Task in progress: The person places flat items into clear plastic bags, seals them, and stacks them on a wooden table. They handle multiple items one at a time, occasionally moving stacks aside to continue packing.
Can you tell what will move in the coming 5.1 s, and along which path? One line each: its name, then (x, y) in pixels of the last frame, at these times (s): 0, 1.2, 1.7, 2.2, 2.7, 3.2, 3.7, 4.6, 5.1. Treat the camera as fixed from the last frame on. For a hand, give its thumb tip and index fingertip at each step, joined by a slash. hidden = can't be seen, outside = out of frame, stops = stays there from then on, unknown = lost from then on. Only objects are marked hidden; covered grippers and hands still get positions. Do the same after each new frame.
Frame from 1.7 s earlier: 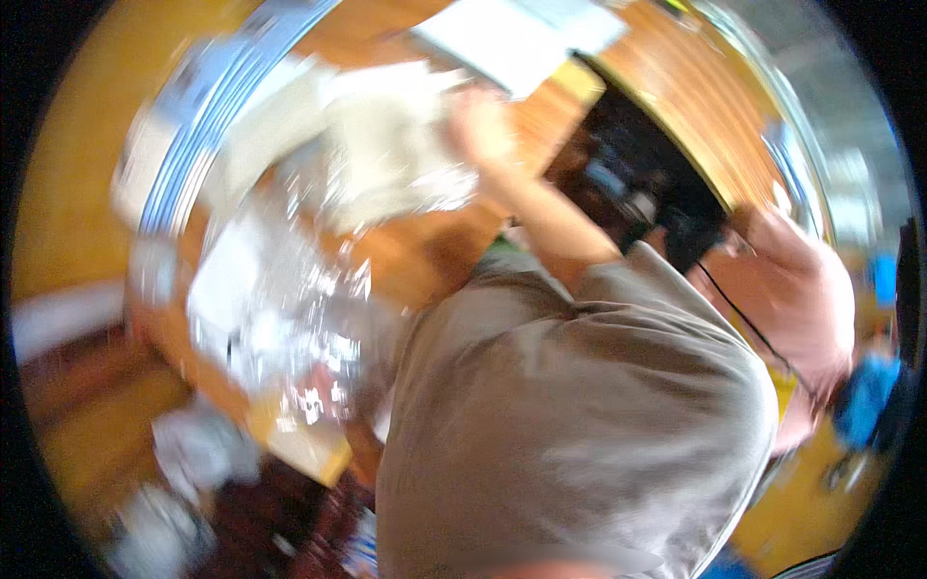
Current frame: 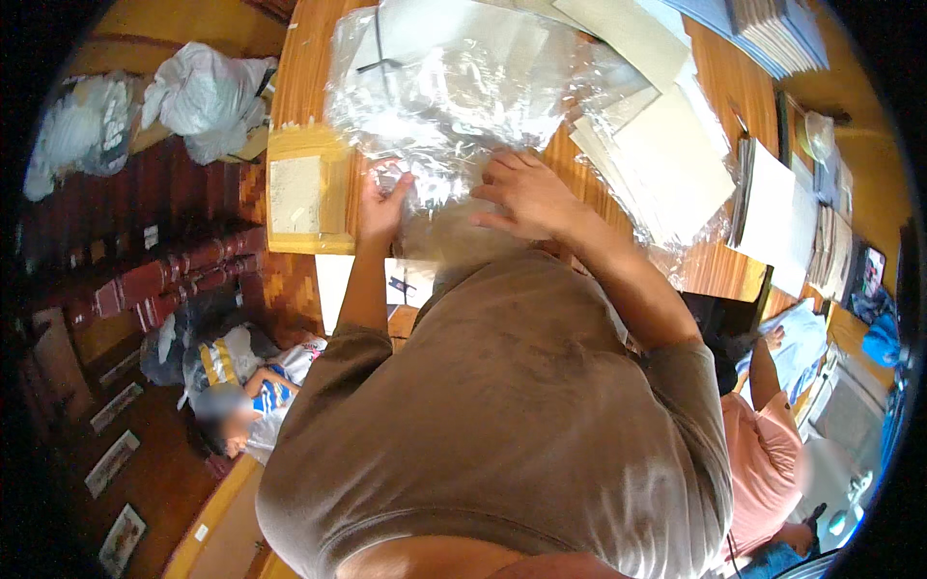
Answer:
beige cardboard sheet: (671, 166) (679, 191) (720, 168) (641, 180) (639, 188) (645, 188) (622, 189) (513, 208) (522, 208)
single clear plastic bag: hidden (675, 203) (709, 177) (648, 186) (645, 192) (649, 192) (619, 190) (517, 200) (524, 203)
loose stack of clear plastic bags: (446, 195) (480, 206) (489, 205) (488, 196) (494, 202) (491, 199) (491, 205) (433, 187) (433, 187)
left hand: (410, 179)/(397, 166) (405, 196)/(369, 174) (409, 193)/(398, 175) (412, 193)/(407, 178) (415, 193)/(409, 178) (415, 191)/(410, 178) (417, 190)/(411, 175) (429, 191)/(422, 183) (461, 190)/(465, 183)
right hand: (486, 215)/(486, 192) (748, 192)/(745, 204) (776, 141)/(771, 138) (725, 169)/(739, 169) (568, 181)/(567, 154) (636, 165)/(645, 148) (559, 159)/(551, 132) (444, 142)/(450, 132) (457, 122)/(453, 119)

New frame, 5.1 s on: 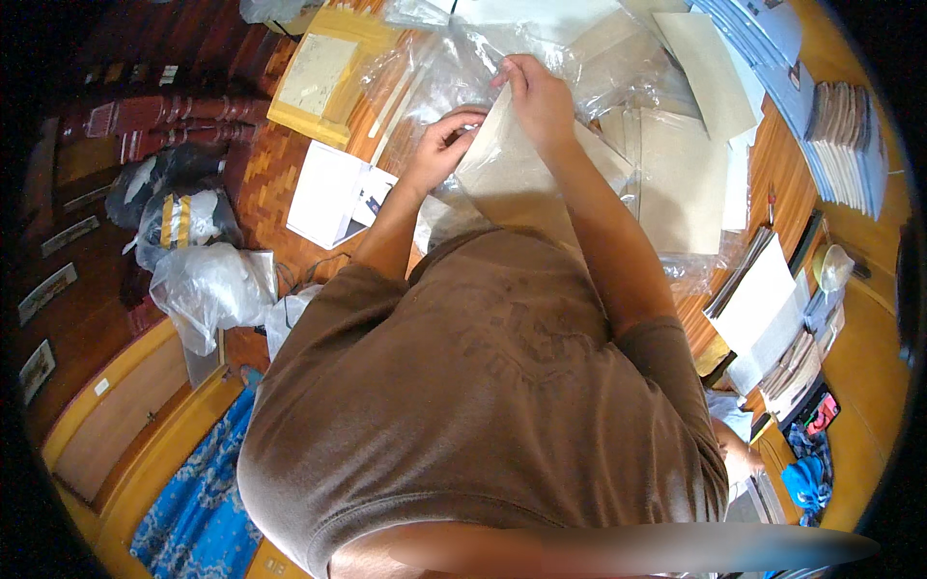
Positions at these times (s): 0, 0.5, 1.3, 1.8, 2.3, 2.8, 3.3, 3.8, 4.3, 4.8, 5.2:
beige cardboard sheet: (529, 174) (538, 180) (566, 176) (555, 129) (457, 39) (383, 91) (380, 74) (456, 126) (757, 66) (720, 61) (720, 61)
single clear plastic bag: (533, 171) (548, 173) (578, 174) (705, 194) (522, 237) (498, 170) (480, 146) hidden hidden hidden hidden
loose stack of clear plastic bags: (442, 109) (442, 109) (442, 109) (442, 109) (442, 109) (442, 109) (442, 109) (442, 109) (442, 109) (442, 109) (470, 138)
left hand: (478, 131)/(485, 126) (482, 129)/(492, 137) (498, 140)/(501, 138) (469, 120)/(478, 110) (440, 93)/(459, 76) (350, 117)/(362, 100) (354, 101)/(369, 86) (407, 98)/(419, 98) (453, 118)/(434, 85) (458, 105)/(424, 79) (444, 114)/(398, 83)
right hand: (507, 66)/(504, 62) (510, 83)/(513, 78) (513, 97)/(541, 71) (764, 246)/(752, 246) (527, 187)/(521, 185) (511, 139)/(514, 127) (455, 71)/(455, 66) (488, 109)/(497, 96) (776, 127)/(771, 137) (506, 119)/(525, 114) (529, 145)/(554, 117)

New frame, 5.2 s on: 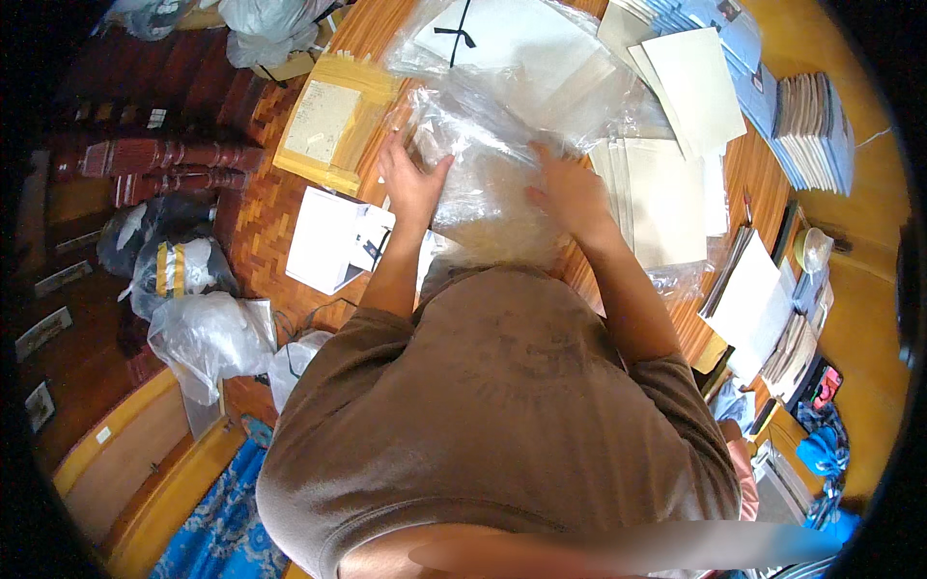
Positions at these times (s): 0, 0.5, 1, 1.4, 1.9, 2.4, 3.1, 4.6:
loose stack of clear plastic bags: (481, 181) (470, 185) (432, 164) (431, 175) (413, 164) (409, 165) (392, 163) (402, 119)
bundle of plastic bags tied with black ribbon: (519, 61) (519, 61) (519, 61) (519, 61) (519, 61) (519, 61) (519, 61) (546, 41)
left hand: (445, 157)/(401, 129) (435, 154)/(407, 115) (403, 158)/(399, 145) (390, 169)/(387, 156) (379, 126)/(365, 98) (377, 123)/(373, 107) (330, 114)/(324, 100) (378, 101)/(375, 83)
right hand: (527, 182)/(547, 154) (511, 172)/(545, 179) (483, 167)/(481, 163) (476, 189)/(478, 169) (461, 129)/(464, 120) (429, 63)/(454, 31) (359, 108)/(355, 79) (491, 26)/(474, 31)

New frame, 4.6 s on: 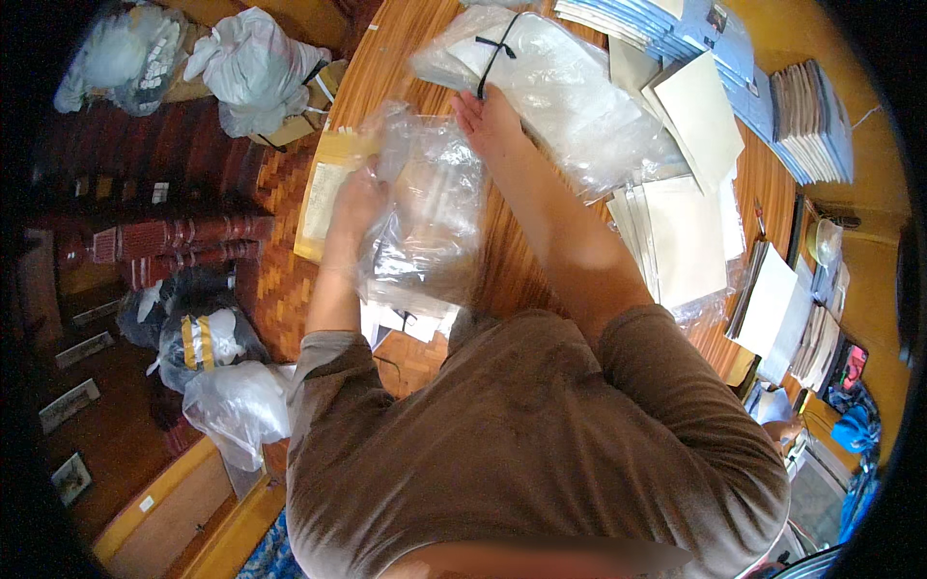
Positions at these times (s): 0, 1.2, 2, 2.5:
loose stack of clear plastic bags: (424, 210) (432, 194) (431, 202) (445, 183)
bundle of plastic bags tied with black ribbon: (550, 98) (555, 97) (556, 84) (572, 87)
left hand: (391, 181)/(383, 160) (396, 159)/(390, 119) (421, 171)/(434, 142) (443, 111)/(455, 87)
right hand: (489, 83)/(472, 90) (502, 108)/(498, 110) (505, 72)/(482, 78) (524, 80)/(501, 83)

